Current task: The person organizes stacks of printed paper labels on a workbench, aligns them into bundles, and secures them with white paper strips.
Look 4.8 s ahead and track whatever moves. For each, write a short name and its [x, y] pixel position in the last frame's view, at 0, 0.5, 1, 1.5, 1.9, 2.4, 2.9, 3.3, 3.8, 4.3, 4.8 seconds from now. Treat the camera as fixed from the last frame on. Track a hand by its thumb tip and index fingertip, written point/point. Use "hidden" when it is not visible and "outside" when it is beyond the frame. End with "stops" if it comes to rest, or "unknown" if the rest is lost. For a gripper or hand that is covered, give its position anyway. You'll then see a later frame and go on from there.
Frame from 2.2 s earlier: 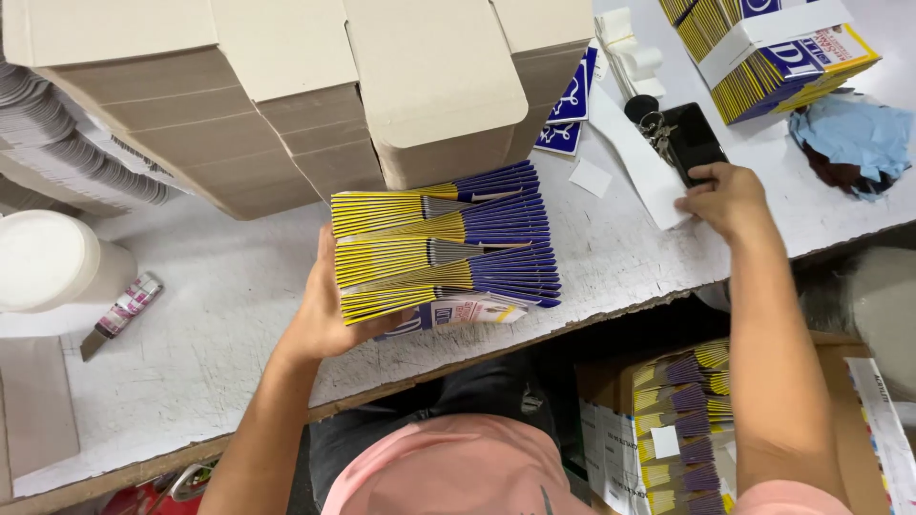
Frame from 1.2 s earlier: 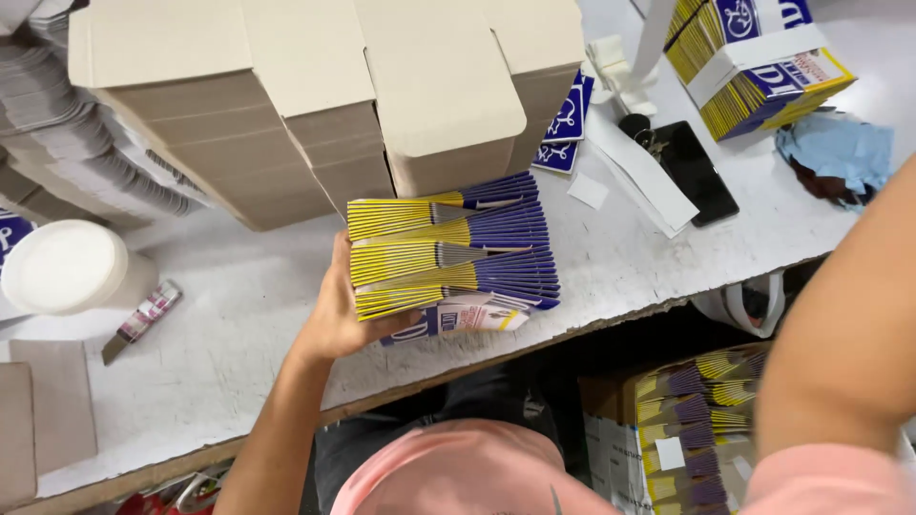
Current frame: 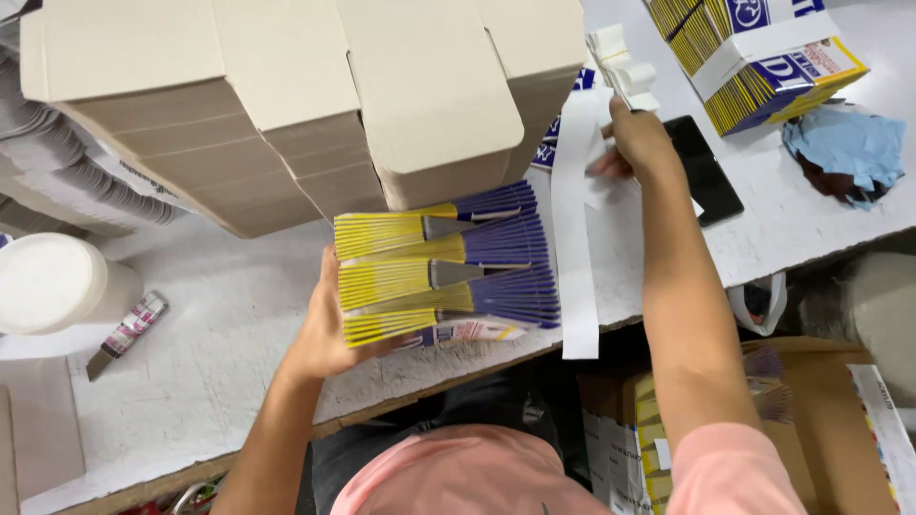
stack of blue and yellow printed cartons: [444, 269] [444, 269] [442, 271] [441, 273] [441, 265] [456, 269] [452, 264] [479, 280] [467, 281] [465, 275] [672, 251]
long white paper strip: [575, 222] [613, 161] [609, 142] [598, 174] [590, 199] [576, 342] stops
left hand: [410, 331]/[369, 234] [405, 330]/[371, 238] [406, 328]/[371, 235] [400, 331]/[371, 246] [408, 329]/[384, 251] [419, 335]/[375, 238] [389, 337]/[373, 192] [390, 363]/[353, 252] [426, 340]/[393, 269] [421, 351]/[396, 270] [595, 345]/[553, 265]
right hand: [620, 98]/[605, 134] [686, 49]/[693, 24] [699, 18]/outside [657, 93]/[683, 52] [572, 298]/[588, 243] [495, 337]/[483, 278] [485, 323]/[475, 267] [553, 317]/[537, 217] [521, 332]/[501, 204] [521, 313]/[503, 211] [719, 214]/[692, 174]

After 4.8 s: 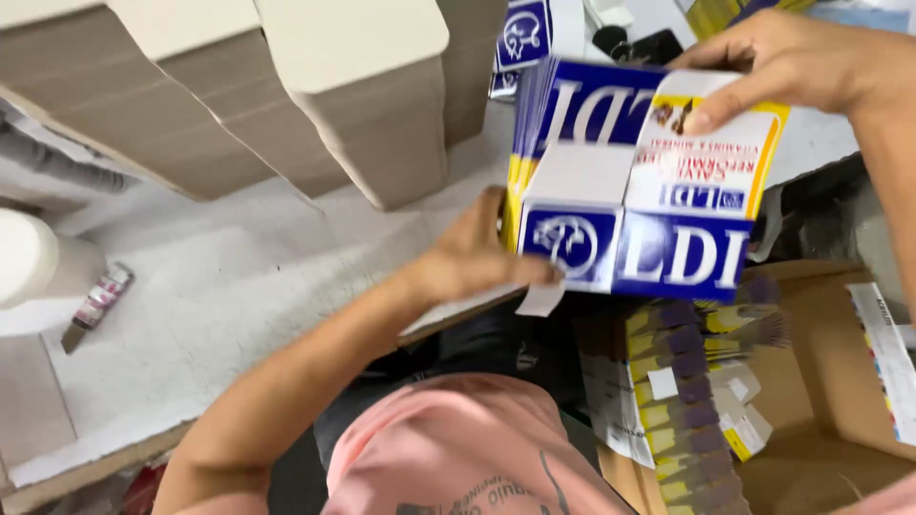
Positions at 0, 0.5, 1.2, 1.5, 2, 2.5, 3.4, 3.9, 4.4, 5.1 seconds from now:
stack of blue and yellow printed cartons: [641, 179] [603, 153] [608, 160] [611, 151] [602, 154] [602, 157] [618, 146] [615, 142] [608, 145] [607, 151]
long white paper strip: [542, 298] [542, 298] [542, 298] [542, 298] [563, 288] [630, 275] [604, 180] [604, 184] [602, 169] [603, 169]
left hand: [551, 286]/[512, 204] [550, 217]/[503, 173] [545, 200]/[632, 149] [549, 206]/[619, 167] [546, 207]/[611, 163] [547, 207]/[610, 167] [613, 214]/[591, 118] [620, 206]/[583, 113] [610, 206]/[613, 149] [612, 213]/[609, 156]
right hand: [696, 134]/[670, 91] [633, 115]/[624, 116] [638, 123]/[627, 110] [654, 125]/[669, 68] [592, 286]/[581, 274] [647, 240]/[648, 228] [615, 167]/[639, 171] [622, 153]/[639, 153] [658, 49]/[674, 20] [660, 12]/[669, 19]

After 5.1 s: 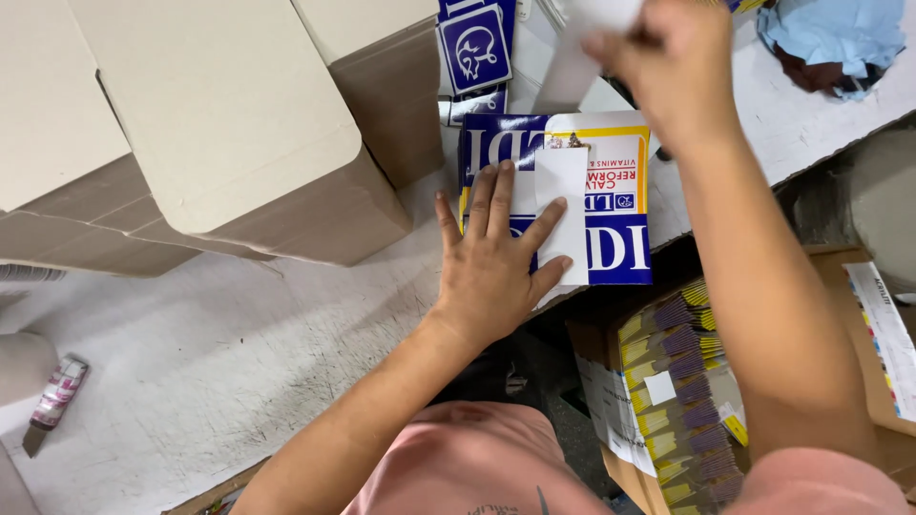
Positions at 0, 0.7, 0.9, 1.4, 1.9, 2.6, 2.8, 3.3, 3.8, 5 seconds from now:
long white paper strip: [561, 200] [556, 189] [555, 196] [555, 202] [550, 182] stops
left hand: [568, 262]/[558, 202] [545, 269]/[555, 250] [541, 271]/[558, 252] [551, 270]/[560, 255] [541, 280]/[552, 266] stops
right hand: [591, 46]/[603, 51] [606, 180]/[580, 161] [505, 128]/[545, 91] [495, 133]/[537, 90] [615, 0]/outside [562, 1]/outside outside outside outside outside

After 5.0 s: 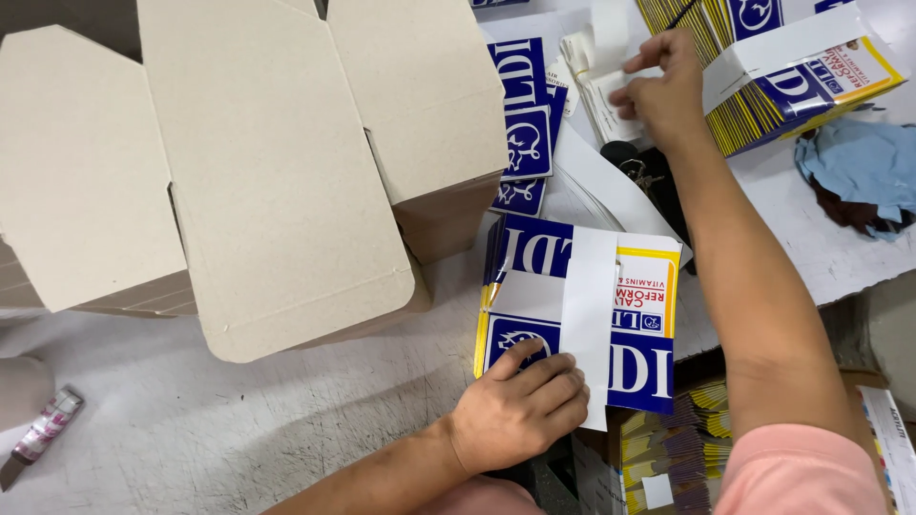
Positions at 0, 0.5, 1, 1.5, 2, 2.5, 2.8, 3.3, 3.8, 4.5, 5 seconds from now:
stack of blue and yellow printed cartons: [578, 315] [580, 314] [576, 314] [596, 325] [608, 337] [604, 326] [607, 325] [602, 323] [607, 331] [598, 329] [587, 316]
long white paper strip: [588, 318] [590, 317] [582, 318] [600, 321] [611, 331] [606, 321] [610, 319] [604, 317] [610, 328] [603, 328] [595, 313]
small white adhesive label: [608, 89] [615, 91] [638, 238] [668, 429] [601, 411] [600, 393] [599, 390] [583, 404] [581, 414] [594, 399] [584, 377]
left hand: [570, 406]/[578, 394] [569, 403]/[578, 393] [569, 422]/[580, 398] [582, 402]/[582, 398] [577, 405]/[607, 383] [573, 401]/[597, 394] [570, 404]/[597, 393] [557, 422]/[602, 385] [562, 429]/[606, 393] [573, 412]/[585, 385] [535, 309]/[504, 261]
right hand: [630, 92]/[642, 40] [610, 105]/[611, 85] unknown

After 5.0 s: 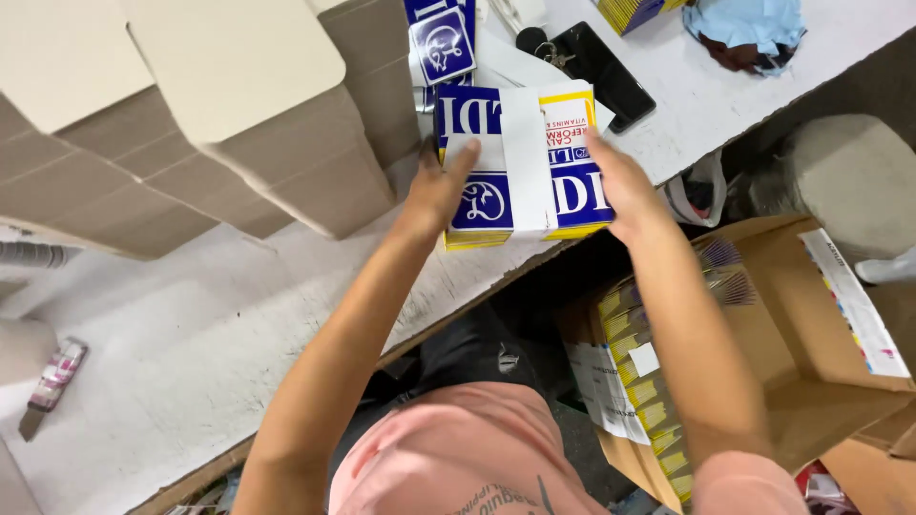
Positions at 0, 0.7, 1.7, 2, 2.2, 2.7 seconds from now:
stack of blue and yellow printed cartons: [521, 164] [493, 221] [741, 57] [782, 33] [753, 64] [723, 44]
long white paper strip: [527, 160] [500, 219] [749, 65] [776, 32] [752, 67] [723, 44]
small white adhesive label: [531, 222] [498, 231] [707, 92] [726, 62] [710, 99] [678, 76]
left hand: [471, 157]/[442, 136] [437, 277]/[370, 180] [472, 199]/[462, 182] [474, 208]/[466, 189] stops
right hand: [588, 144]/[567, 139] [538, 277]/[542, 233] [823, 60]/[788, 48] [848, 42]/[811, 25] [828, 57]/[794, 35] [798, 32]/[765, 32]

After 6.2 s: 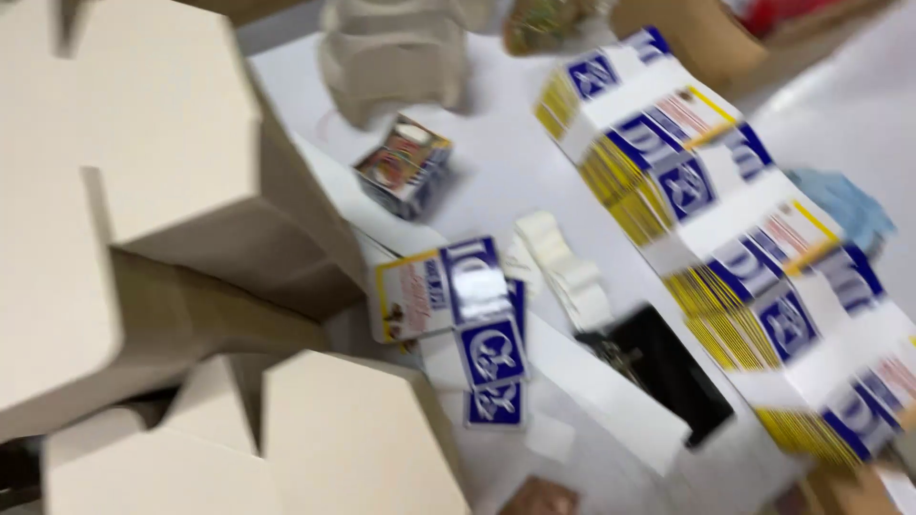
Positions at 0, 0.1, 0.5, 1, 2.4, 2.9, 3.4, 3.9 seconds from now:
stack of blue and yellow printed cartons: hidden [821, 325] [831, 356] [788, 295] [644, 259] stops
long white paper strip: hidden [821, 328] [832, 359] [791, 298] hidden [755, 368] [755, 368] hidden
small white adhesive label: hidden hidden [780, 389] [738, 327] hidden hidden hidden hidden

